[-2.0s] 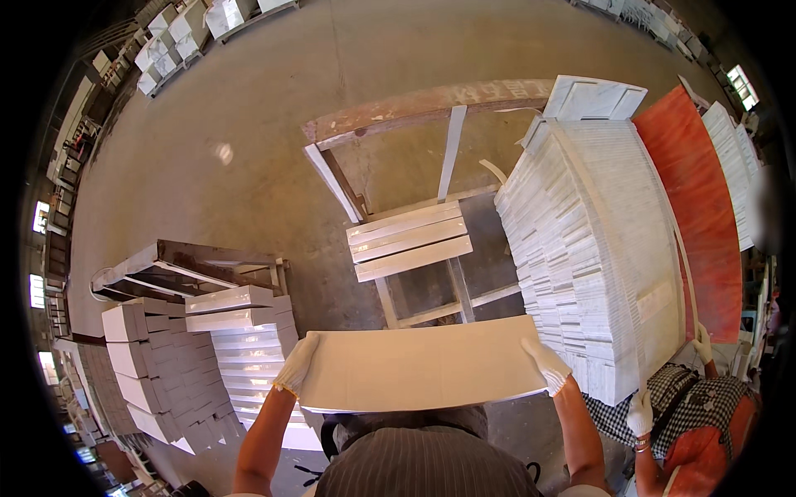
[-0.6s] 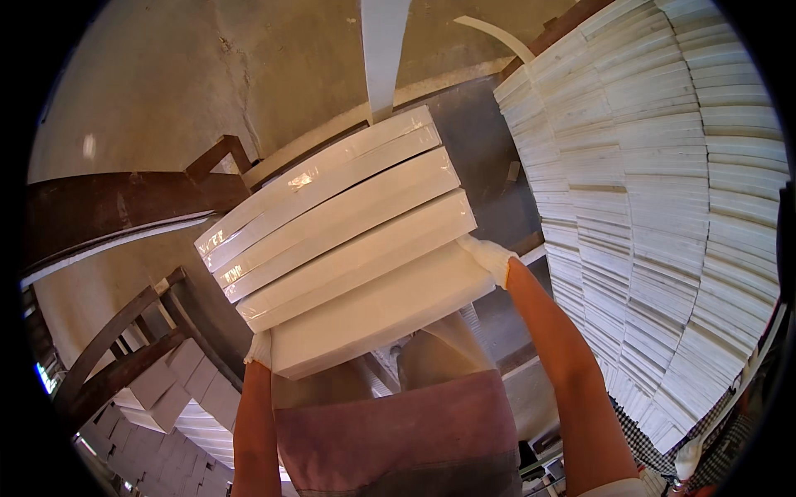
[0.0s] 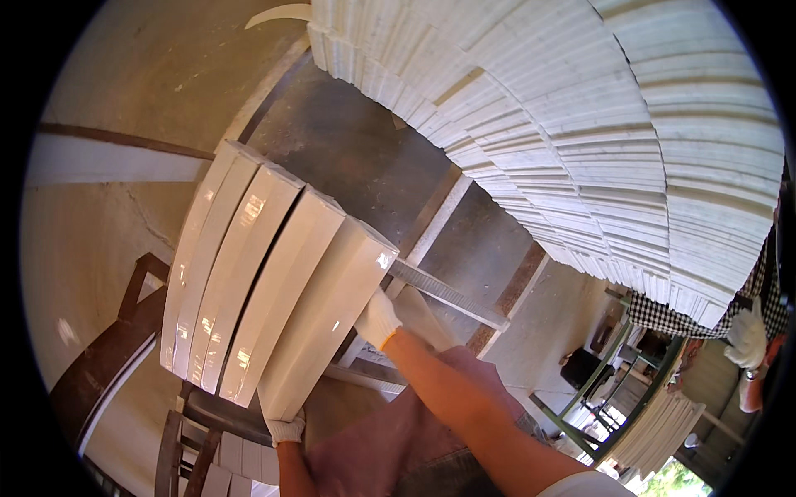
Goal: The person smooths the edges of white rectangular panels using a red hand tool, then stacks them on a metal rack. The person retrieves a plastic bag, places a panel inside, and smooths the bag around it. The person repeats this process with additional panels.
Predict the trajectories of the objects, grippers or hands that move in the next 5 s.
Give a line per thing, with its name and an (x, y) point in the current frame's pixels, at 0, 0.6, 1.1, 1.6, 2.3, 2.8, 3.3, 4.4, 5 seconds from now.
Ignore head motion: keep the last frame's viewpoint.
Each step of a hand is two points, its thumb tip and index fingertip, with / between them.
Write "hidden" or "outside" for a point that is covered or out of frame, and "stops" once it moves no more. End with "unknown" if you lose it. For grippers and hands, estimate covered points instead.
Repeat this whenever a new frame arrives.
long white cardboard box: (328, 318) (328, 315) (302, 311) (313, 321) stops
left hand: (265, 396)/(272, 385) (263, 400)/(270, 385) (234, 395)/(247, 378) (243, 397)/(252, 378) (254, 413)/(270, 392) (274, 485)/(283, 474) outside/(208, 493) outside (383, 471)/(374, 471)
right hand: (367, 276)/(350, 271) (349, 286)/(335, 280) (333, 282)/(320, 273) (390, 219)/(377, 219) (405, 178)/(399, 188) (541, 376)/(528, 372) (511, 476)/(493, 468) outside/(466, 491) outside/(489, 495)

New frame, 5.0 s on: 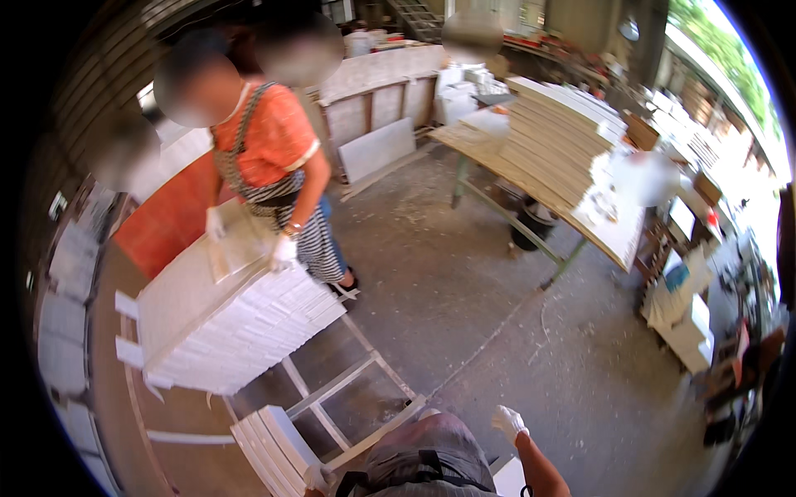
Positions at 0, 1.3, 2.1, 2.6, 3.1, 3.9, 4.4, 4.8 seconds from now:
left hand: (312, 456)/(320, 462) (498, 322)/(501, 327) (620, 255)/(613, 260) (605, 256)/(597, 262) (613, 250)/(607, 255) (660, 233)/(656, 237) (661, 234)/(658, 238) (664, 236)/(662, 240)
right hand: (497, 408)/(492, 410) (600, 405)/(592, 408) (625, 379)/(621, 385) (685, 305)/(680, 308) (680, 277)/(678, 280) (697, 272)/(696, 277) (672, 291)/(670, 296) (679, 289)/(677, 291)

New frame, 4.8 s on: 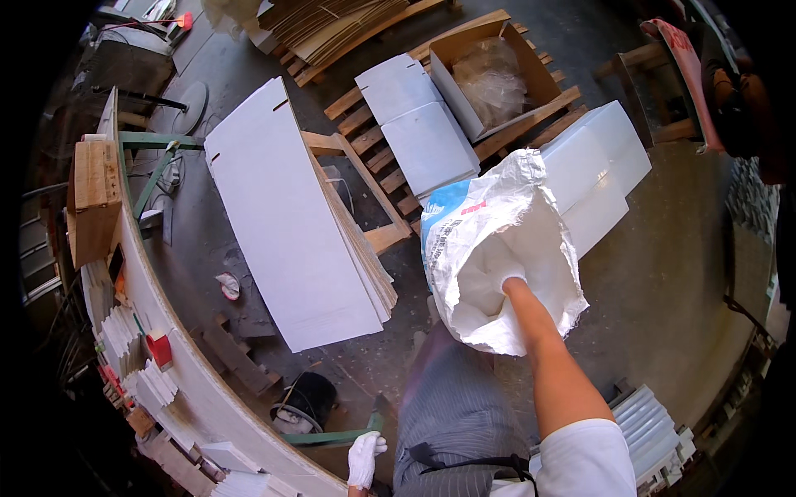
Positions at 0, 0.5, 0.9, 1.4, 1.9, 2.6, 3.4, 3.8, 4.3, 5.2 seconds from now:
bunch of clear plastic bags: hidden hidden hidden (482, 280) (485, 280) (522, 291) (518, 300) (501, 269) stops
right hand: (492, 261)/(492, 254) (458, 261)/(459, 251) (473, 264)/(476, 254) (505, 295)/(505, 290) (504, 294)/(507, 291) (557, 304)/(552, 312) (580, 294)/(568, 291) (500, 340)/(516, 304) (527, 314)/(523, 308) (545, 297)/(536, 300)

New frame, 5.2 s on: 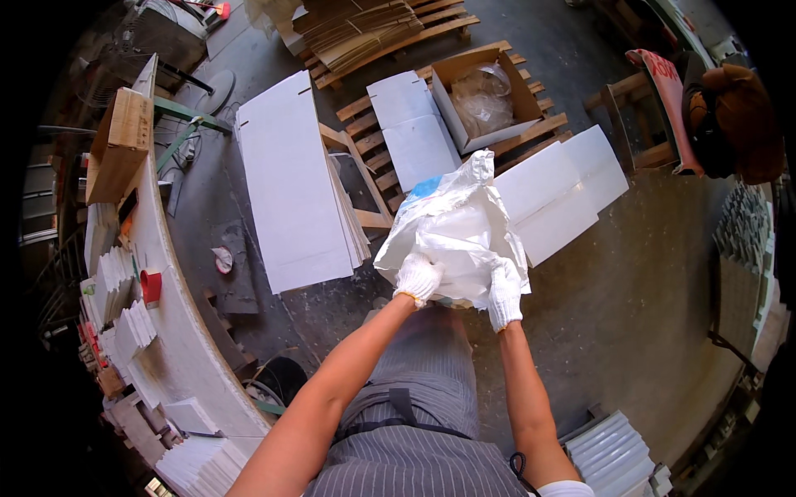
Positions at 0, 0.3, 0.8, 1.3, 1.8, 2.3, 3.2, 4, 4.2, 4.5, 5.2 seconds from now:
bunch of clear plastic bags: (455, 239) (460, 237) (579, 233) (502, 270) (224, 381) (198, 446) (229, 430) (222, 445) stops
left hand: (441, 264)/(430, 267) (443, 266)/(441, 251) (433, 284)/(427, 276) (403, 338)/(361, 271) (224, 399)/(225, 388) (169, 457)/(162, 456) (199, 382)/(203, 390) (196, 410)/(199, 407) (200, 418)/(202, 414) (204, 423)/(205, 421) (205, 423)/(206, 422)
right hand: (492, 261)/(485, 265) (476, 260)/(482, 254) (664, 261)/(691, 258) (550, 288)/(560, 249) (201, 365)/(206, 349) (171, 381)/(177, 382) (194, 375)/(200, 370) (188, 401)/(196, 401) (189, 407)/(197, 407) (186, 414)/(195, 415) (184, 410)/(191, 409)

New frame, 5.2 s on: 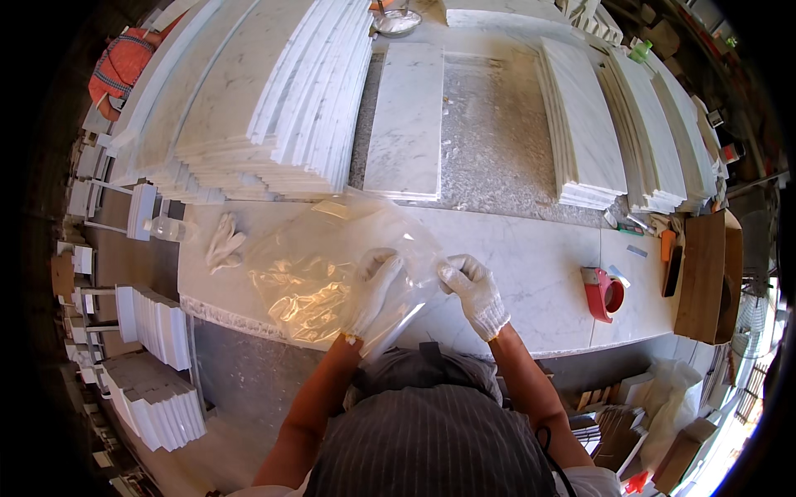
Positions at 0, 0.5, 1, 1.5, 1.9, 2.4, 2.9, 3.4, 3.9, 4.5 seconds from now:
bunch of clear plastic bags: (338, 271) (345, 272) (339, 273) (337, 271) (334, 269) (335, 272) (312, 269) (425, 275) (452, 266) (517, 189)
single clear plastic bag: hidden hidden hidden hidden (420, 312) (426, 302) (480, 289) (480, 324) (490, 331) (511, 345)
left hand: (397, 262)/(396, 256) (410, 274)/(415, 267) (420, 282)/(420, 277) (424, 282)/(419, 273) (412, 276)/(418, 267) (403, 273)/(396, 268) (278, 261)/(274, 255) (414, 283)/(418, 271) (443, 298)/(440, 272) (502, 157)/(511, 156)
right hand: (443, 267)/(437, 271) (445, 270)/(438, 272) (444, 268)/(440, 279) (443, 271)/(434, 268) (460, 266)/(442, 270) (494, 254)/(478, 255) (661, 280)/(646, 275) (440, 308)/(447, 278) (493, 283)/(479, 277) (556, 359)/(561, 343)

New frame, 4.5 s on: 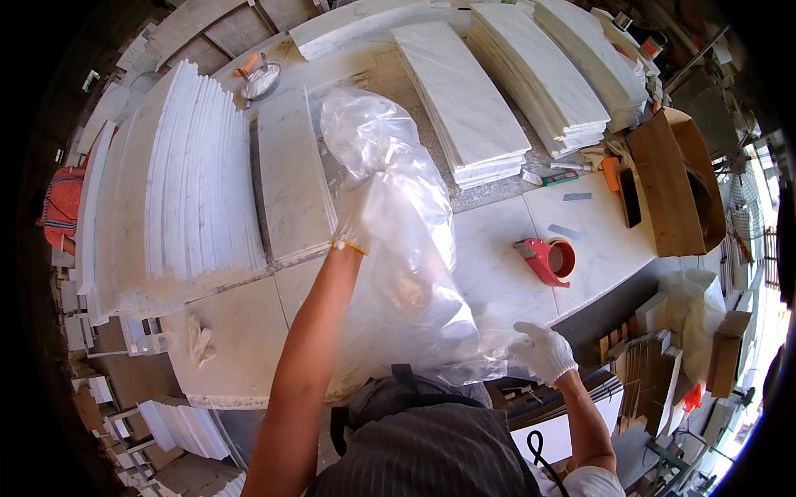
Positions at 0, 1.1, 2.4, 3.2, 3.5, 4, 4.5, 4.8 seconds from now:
bunch of clear plastic bags: (396, 205) (405, 182) (411, 188) stops
single clear plastic bag: (466, 348) (487, 320) (466, 312) (401, 318) (401, 318) (401, 318) (401, 318) hidden
red tape dispenser: (547, 260) (546, 269) (513, 226) stops
white rectangular marble panel: (294, 171) (294, 171) (294, 171) (294, 171) (291, 167) (298, 165) (317, 207) (408, 281)
left hand: (371, 180)/(379, 175) (442, 240)/(439, 213) (476, 338)/(482, 292) (302, 250)/(284, 236) (309, 243)/(297, 234) (292, 225)/(284, 225) (266, 200)/(282, 189) (357, 285)/(371, 275)
right hand: (516, 347)/(520, 328) (546, 295)/(557, 297) (537, 236)/(519, 231) (362, 257)/(367, 242) (341, 238)/(352, 240) (333, 215)/(338, 222) (374, 266)/(379, 265) (547, 298)/(536, 285)

